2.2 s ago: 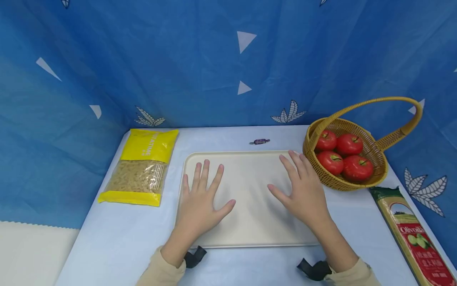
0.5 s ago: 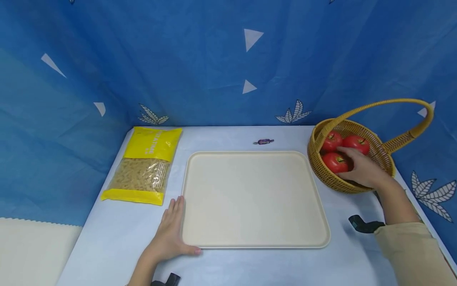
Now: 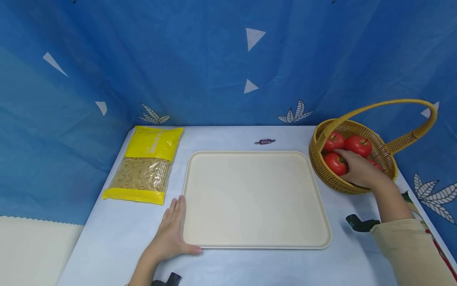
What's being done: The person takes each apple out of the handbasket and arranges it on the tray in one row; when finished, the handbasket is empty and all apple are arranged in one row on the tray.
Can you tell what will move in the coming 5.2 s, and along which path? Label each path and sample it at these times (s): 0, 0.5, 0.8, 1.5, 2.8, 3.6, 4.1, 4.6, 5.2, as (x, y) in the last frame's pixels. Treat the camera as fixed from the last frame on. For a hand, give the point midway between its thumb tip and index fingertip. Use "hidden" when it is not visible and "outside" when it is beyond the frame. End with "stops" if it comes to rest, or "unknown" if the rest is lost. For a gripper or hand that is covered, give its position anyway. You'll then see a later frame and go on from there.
red apple: (336, 164) (340, 161) (347, 158) (352, 161) (253, 165) (207, 162) (198, 163) stops
right hand: (336, 165) (341, 161) (347, 157) (351, 159) (249, 166) (202, 163) (194, 164) (195, 164) (218, 161)

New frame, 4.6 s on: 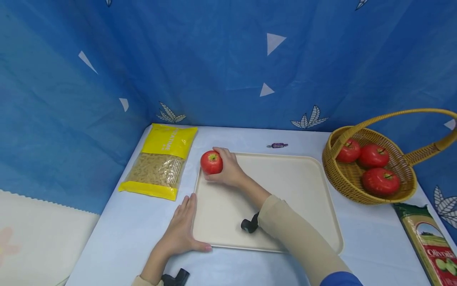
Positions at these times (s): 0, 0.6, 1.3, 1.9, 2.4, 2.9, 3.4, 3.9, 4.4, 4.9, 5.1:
red apple: (381, 182) (381, 182) (381, 182) (381, 182) (375, 180) (375, 180) (374, 180) (381, 172) (376, 171) (345, 174) (327, 175)
right hand: (208, 163) (231, 161) (300, 174) (364, 174) (375, 180) (375, 181) (377, 181) (382, 171) (374, 168) (342, 175) (325, 177)

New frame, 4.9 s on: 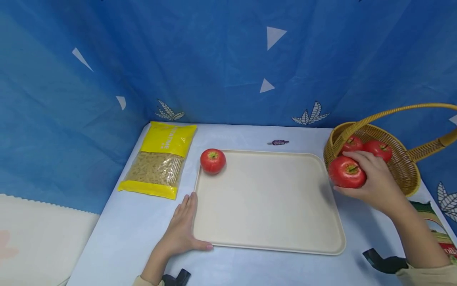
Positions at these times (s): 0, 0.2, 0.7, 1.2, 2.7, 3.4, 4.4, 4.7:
red apple: (347, 172) (329, 173) (292, 167) (258, 161) (239, 159) stops
right hand: (344, 173) (327, 175) (288, 169) (255, 162) (234, 159) (247, 156) (359, 174) (367, 165)

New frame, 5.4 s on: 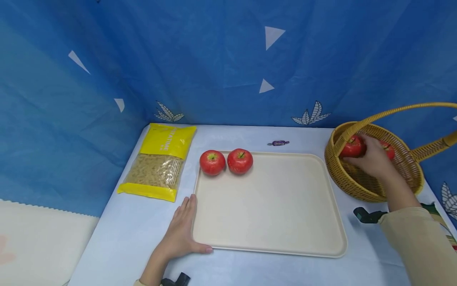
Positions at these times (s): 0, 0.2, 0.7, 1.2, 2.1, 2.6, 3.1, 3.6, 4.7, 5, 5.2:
red apple: (351, 147) (350, 146) (348, 147) (358, 152) (379, 162) (370, 170) (336, 174) (289, 168) (266, 161) stops

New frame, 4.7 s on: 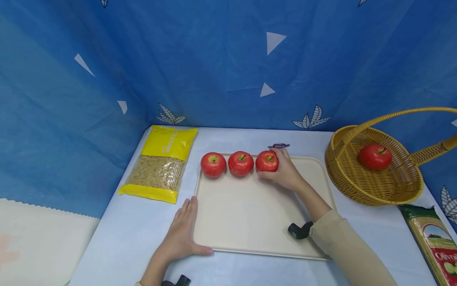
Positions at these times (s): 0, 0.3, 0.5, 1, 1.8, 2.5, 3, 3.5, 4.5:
right hand: (264, 161) (263, 161) (263, 161) (264, 162) (306, 181) (376, 160) (383, 150) (382, 151) (376, 155)

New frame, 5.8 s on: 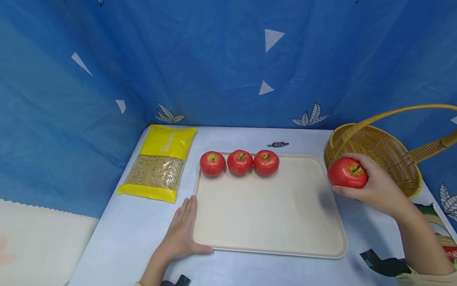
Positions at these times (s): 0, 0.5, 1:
red apple: (347, 174) (310, 167) (294, 162)
right hand: (342, 172) (306, 165) (292, 161)

